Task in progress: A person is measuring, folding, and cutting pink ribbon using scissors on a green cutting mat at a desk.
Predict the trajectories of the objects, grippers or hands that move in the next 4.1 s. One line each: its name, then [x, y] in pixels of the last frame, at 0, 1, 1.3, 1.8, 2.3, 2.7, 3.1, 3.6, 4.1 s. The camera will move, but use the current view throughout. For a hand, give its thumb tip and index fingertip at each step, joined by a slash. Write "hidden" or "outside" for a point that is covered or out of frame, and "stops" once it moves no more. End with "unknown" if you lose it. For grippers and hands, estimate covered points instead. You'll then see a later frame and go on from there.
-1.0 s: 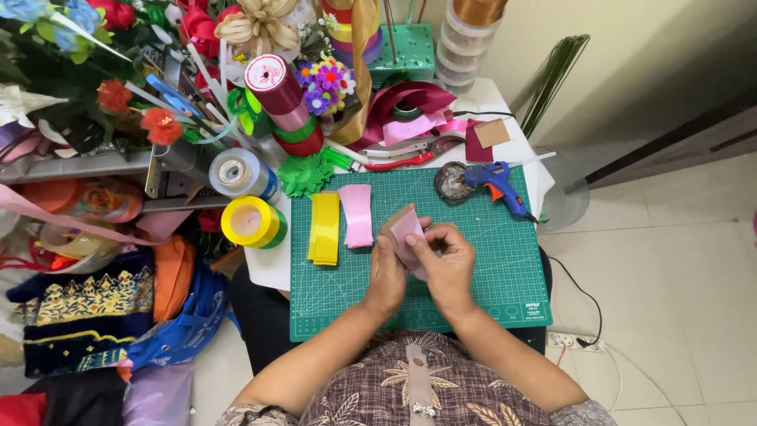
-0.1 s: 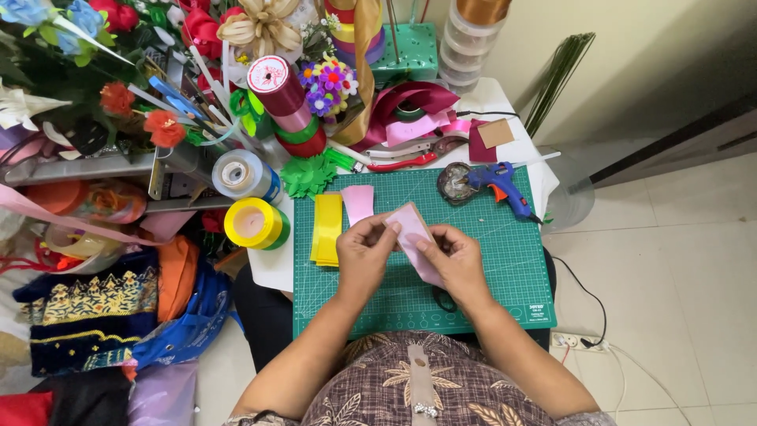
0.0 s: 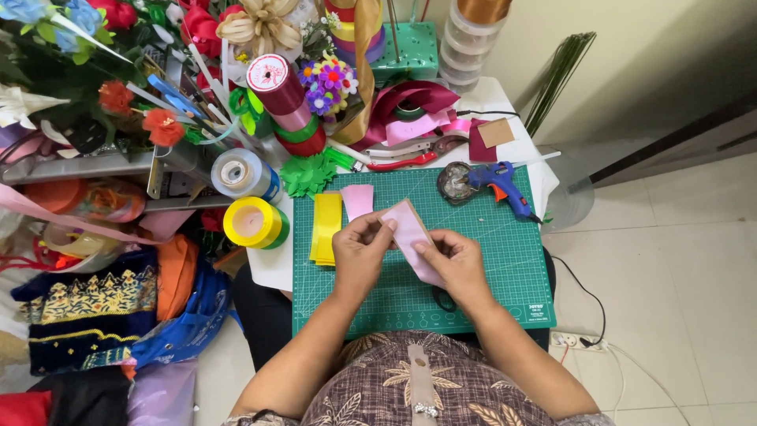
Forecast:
pink ribbon wrapped around a cardboard strip: [414, 240] [423, 250] [436, 279] [430, 255] [432, 242] [426, 222] [393, 203] [390, 203] [418, 235]
left hand: [394, 224]/[391, 214] [402, 240]/[412, 205] [422, 285]/[447, 232] [418, 277]/[421, 217] [419, 269]/[422, 206] [377, 235]/[427, 192] [348, 190]/[420, 167] [341, 192]/[408, 166] [426, 285]/[449, 197]
right hand: [412, 244]/[417, 241] [418, 251]/[421, 248] [418, 264]/[419, 260] [443, 268]/[443, 265] [447, 253]/[450, 250] [434, 233]/[438, 231] [415, 229]/[421, 239] [409, 232]/[413, 240] [425, 239]/[435, 246]

